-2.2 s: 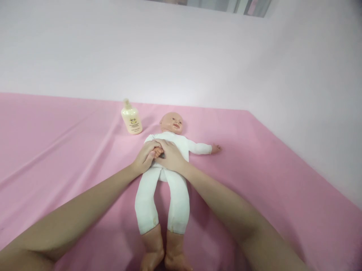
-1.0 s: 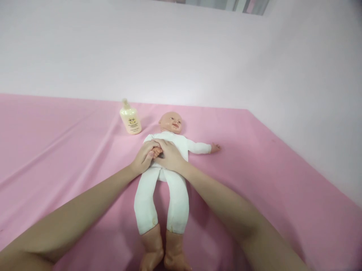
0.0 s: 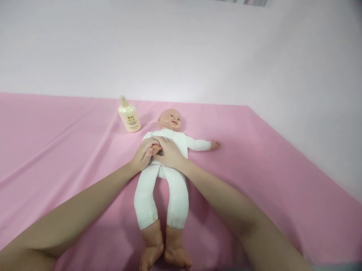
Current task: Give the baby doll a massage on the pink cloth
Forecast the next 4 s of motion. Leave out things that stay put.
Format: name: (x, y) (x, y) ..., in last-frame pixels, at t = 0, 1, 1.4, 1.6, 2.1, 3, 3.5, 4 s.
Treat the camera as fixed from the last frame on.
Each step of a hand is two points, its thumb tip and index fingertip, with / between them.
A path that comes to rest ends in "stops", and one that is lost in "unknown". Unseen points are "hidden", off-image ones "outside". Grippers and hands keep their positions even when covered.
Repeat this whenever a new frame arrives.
left hand: (152, 149)/(160, 146) (151, 147)/(161, 146) (153, 147)/(162, 147) (154, 147)/(162, 148) (158, 150)/(163, 148) (158, 149)/(162, 148) (152, 147)/(163, 147) (162, 152)/(163, 147)

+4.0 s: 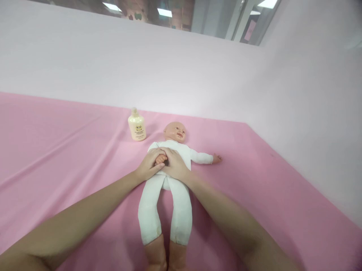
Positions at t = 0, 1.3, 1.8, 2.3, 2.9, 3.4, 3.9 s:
baby doll in white outfit: (169, 172) (171, 163) (170, 165) (168, 165) (168, 166) (167, 166) (170, 168)
left hand: (165, 162)/(167, 157) (129, 141)/(128, 138) (168, 138)/(167, 128) (208, 145)/(209, 149) (208, 142)/(209, 148) (210, 144)/(212, 149) (212, 152)/(214, 152)
right hand: (158, 164)/(156, 151) (212, 149)/(215, 145) (207, 146)/(205, 146) (205, 146)/(203, 144) (204, 148)/(203, 146) (206, 149)/(205, 146) (214, 148)/(212, 150)

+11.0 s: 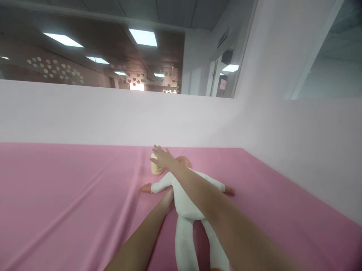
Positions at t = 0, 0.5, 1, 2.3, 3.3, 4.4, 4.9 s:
right hand: (151, 158)/(153, 147) (180, 178)/(185, 167) (189, 209)/(185, 192) (190, 181)/(188, 183) (194, 202)/(192, 186) (183, 190)/(175, 183) (185, 187)/(184, 177)

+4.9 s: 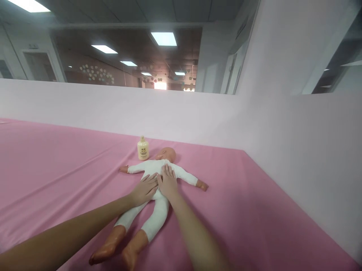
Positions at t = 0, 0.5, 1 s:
right hand: (159, 173)/(163, 165) (162, 175)/(161, 168) (162, 176)/(158, 171)

